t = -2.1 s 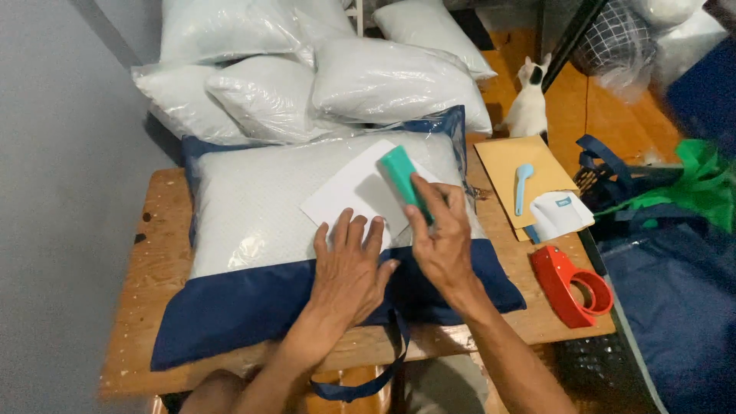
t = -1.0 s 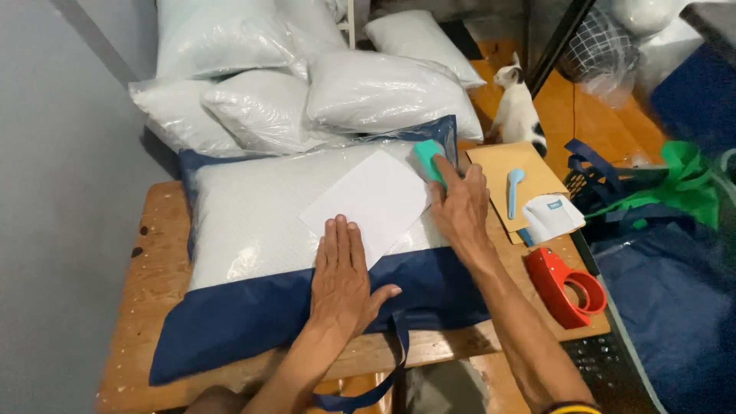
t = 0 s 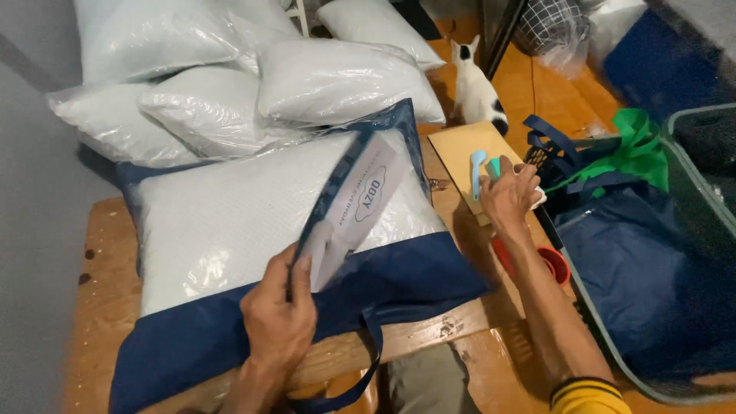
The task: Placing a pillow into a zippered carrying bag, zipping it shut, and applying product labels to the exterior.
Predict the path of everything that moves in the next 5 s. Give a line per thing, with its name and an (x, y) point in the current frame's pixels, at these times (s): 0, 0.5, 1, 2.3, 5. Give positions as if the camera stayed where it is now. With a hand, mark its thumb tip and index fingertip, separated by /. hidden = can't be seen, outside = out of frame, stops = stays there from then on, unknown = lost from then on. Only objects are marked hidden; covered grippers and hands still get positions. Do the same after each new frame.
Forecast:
white and blue QOZY label card: (351, 207) (373, 232) (420, 309) (411, 375) hidden
navy and clear carrying bag with pillow: (290, 247) (290, 247) (290, 247) (295, 251) (280, 260)
left hand: (305, 261)/(304, 243) (328, 266)/(336, 258) (374, 301)/(359, 285) (406, 406)/(412, 365) outside
right hand: (484, 177)/(500, 164) (426, 275)/(416, 252) (530, 326)/(464, 271) (398, 386)/(409, 356) unknown

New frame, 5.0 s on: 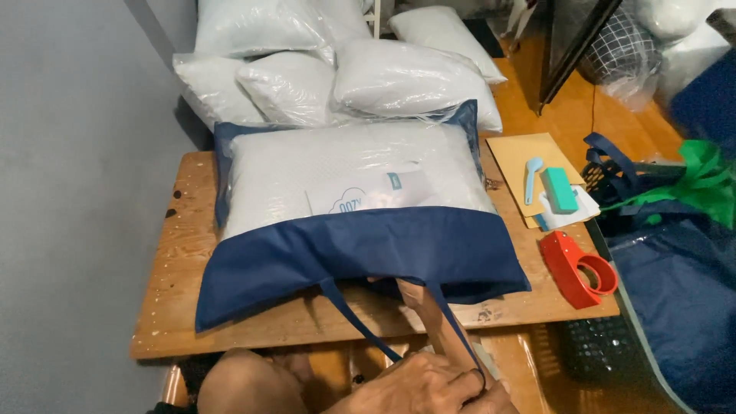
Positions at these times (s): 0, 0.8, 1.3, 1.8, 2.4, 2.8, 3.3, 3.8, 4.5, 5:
left hand: (485, 405)/(470, 403) outside unknown

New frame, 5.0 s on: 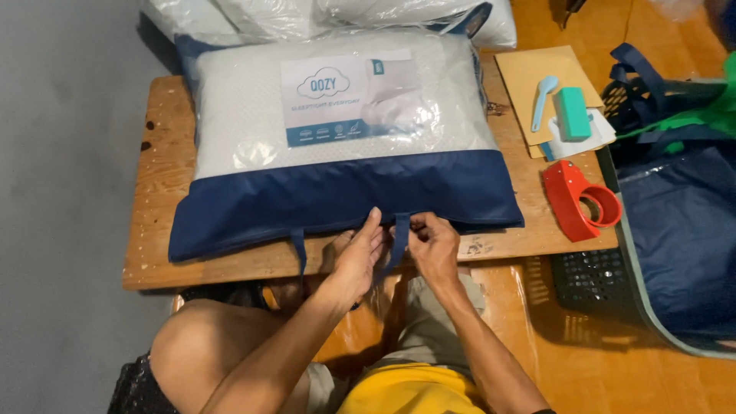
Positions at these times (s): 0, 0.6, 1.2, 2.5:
left hand: (381, 206)/(362, 229) (376, 220)/(362, 234) (394, 215)/(389, 236) (387, 222)/(372, 241)

